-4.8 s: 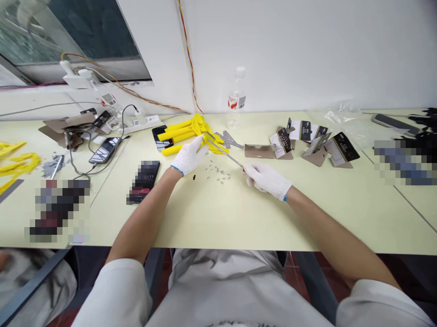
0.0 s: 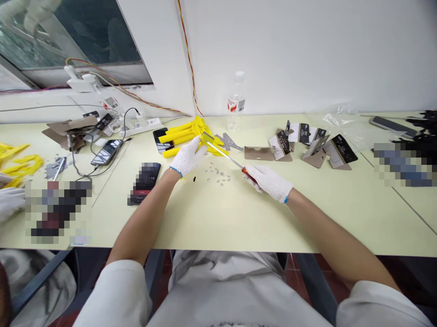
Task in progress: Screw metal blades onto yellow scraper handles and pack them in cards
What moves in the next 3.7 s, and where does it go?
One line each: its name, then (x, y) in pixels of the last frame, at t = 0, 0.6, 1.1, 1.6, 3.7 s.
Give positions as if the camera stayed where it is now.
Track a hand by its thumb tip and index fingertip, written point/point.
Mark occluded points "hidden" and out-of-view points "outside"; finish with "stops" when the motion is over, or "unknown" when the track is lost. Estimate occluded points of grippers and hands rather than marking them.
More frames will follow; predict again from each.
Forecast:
right hand: (242, 166)/(245, 179) (241, 167)/(245, 180) (241, 166)/(244, 180) (249, 165)/(253, 173) (231, 163)/(233, 165)

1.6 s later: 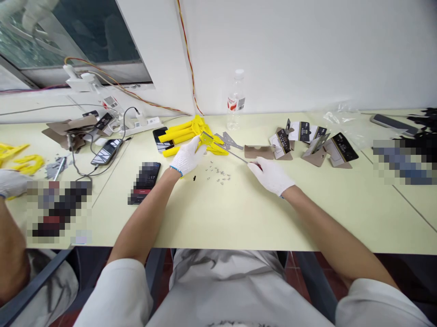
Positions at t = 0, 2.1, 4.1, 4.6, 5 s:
red-handled screwdriver: (242, 160) hidden (234, 170) stops
yellow scraper with metal blade: (199, 145) hidden (190, 151) stops
right hand: (248, 164)/(253, 172) (231, 162)/(233, 164) (236, 169)/(241, 183) (236, 172)/(248, 179) (234, 173)/(247, 180)

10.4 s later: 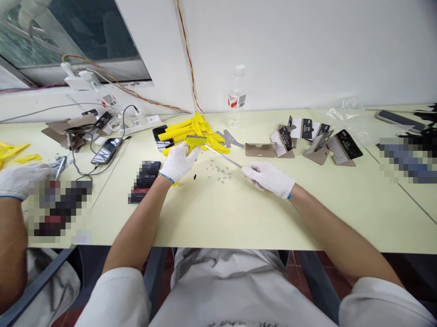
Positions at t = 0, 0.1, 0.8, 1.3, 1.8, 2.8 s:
yellow scraper with metal blade: (188, 149) (188, 149) (187, 149) (188, 149) (189, 150) (190, 164)
left hand: (197, 149)/(193, 158) (197, 149)/(192, 159) (196, 149)/(192, 160) (196, 150)/(193, 160) (197, 150)/(193, 160) (203, 157)/(197, 167)
right hand: (236, 170)/(252, 179) (236, 170)/(252, 179) (235, 169)/(253, 179) (236, 169)/(251, 179) (240, 167)/(247, 180) (251, 165)/(264, 177)

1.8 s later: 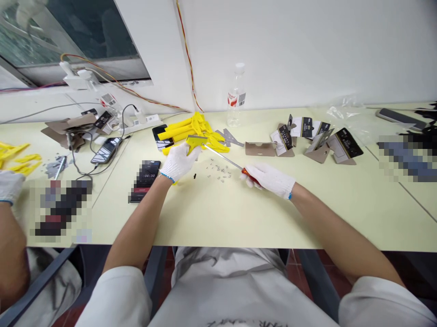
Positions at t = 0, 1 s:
yellow scraper with metal blade: (188, 149) (190, 163)
right hand: (240, 166)/(247, 180) (251, 164)/(264, 176)

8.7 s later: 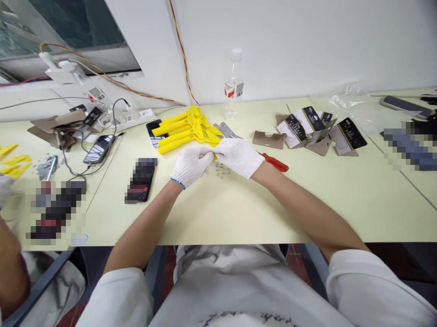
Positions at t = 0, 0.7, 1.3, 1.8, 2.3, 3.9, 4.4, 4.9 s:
small yellow clamp plate: (214, 155) (214, 153) (214, 149) (215, 153) (215, 154) (231, 129) (232, 151) (232, 151)
left hand: (210, 155)/(212, 162) (215, 155)/(213, 147) (209, 146)/(206, 157) (212, 152)/(209, 162) (215, 150)/(211, 160) (199, 139)/(198, 149) (175, 126)/(168, 120) (175, 129)/(172, 122)
right hand: (218, 152)/(217, 159) (226, 157)/(225, 158) (221, 150)/(219, 156) (220, 149)/(223, 162) (215, 150)/(218, 161) (229, 141)/(237, 147) unknown

